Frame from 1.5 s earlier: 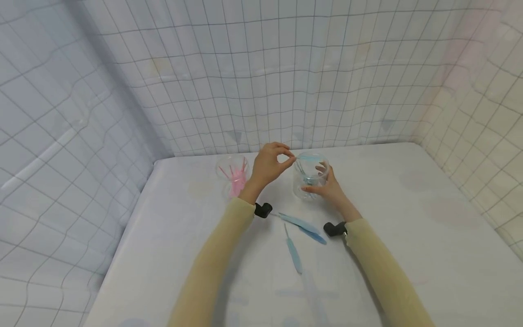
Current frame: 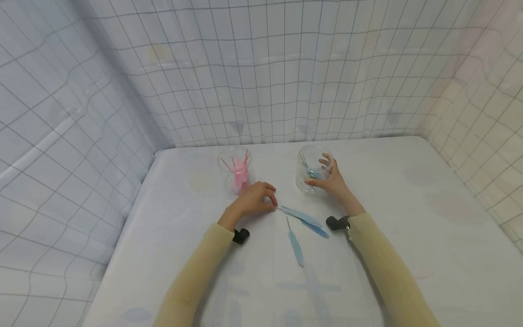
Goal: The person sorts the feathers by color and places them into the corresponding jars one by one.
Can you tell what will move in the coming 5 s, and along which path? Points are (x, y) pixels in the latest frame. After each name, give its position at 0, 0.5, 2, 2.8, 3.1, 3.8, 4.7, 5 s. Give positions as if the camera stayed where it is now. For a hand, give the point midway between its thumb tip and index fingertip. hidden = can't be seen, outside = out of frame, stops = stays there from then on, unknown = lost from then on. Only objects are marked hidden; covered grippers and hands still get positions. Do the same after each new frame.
light blue feather: (296, 213) (298, 214) (305, 150) hidden hidden hidden hidden hidden
light blue feather: (305, 217) (305, 217) (305, 217) (305, 217) (305, 217) (305, 215) (290, 224) (291, 225)
left hand: (267, 207) (265, 208) (272, 140) (277, 175) (276, 199) (275, 206) (270, 206) (271, 209)

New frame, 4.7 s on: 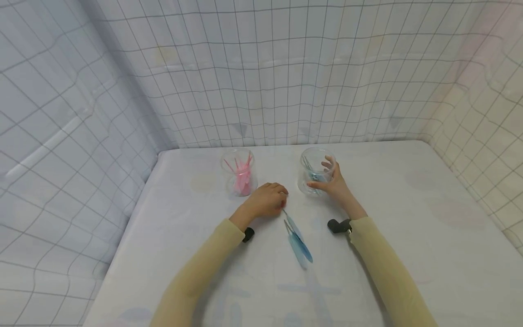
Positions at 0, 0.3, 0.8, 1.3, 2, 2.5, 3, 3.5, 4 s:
light blue feather: (293, 225) (293, 226) (297, 224) (300, 221) (298, 159) (310, 162) hidden hidden hidden
left hand: (272, 207) (273, 210) (271, 210) (270, 211) (270, 153) (285, 141) (287, 160) (279, 212) (281, 225)

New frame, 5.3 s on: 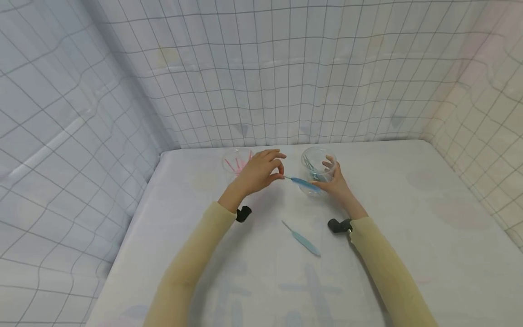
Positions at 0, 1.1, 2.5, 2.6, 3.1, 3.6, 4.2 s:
darker blue feather: (303, 183) (318, 176) hidden hidden hidden hidden hidden
light blue feather: (304, 242) (304, 242) (300, 233) (300, 232) (296, 206) (297, 149) (310, 165)
left hand: (274, 177) (286, 160) (274, 222) (275, 222) (270, 199) (270, 140) (291, 145)

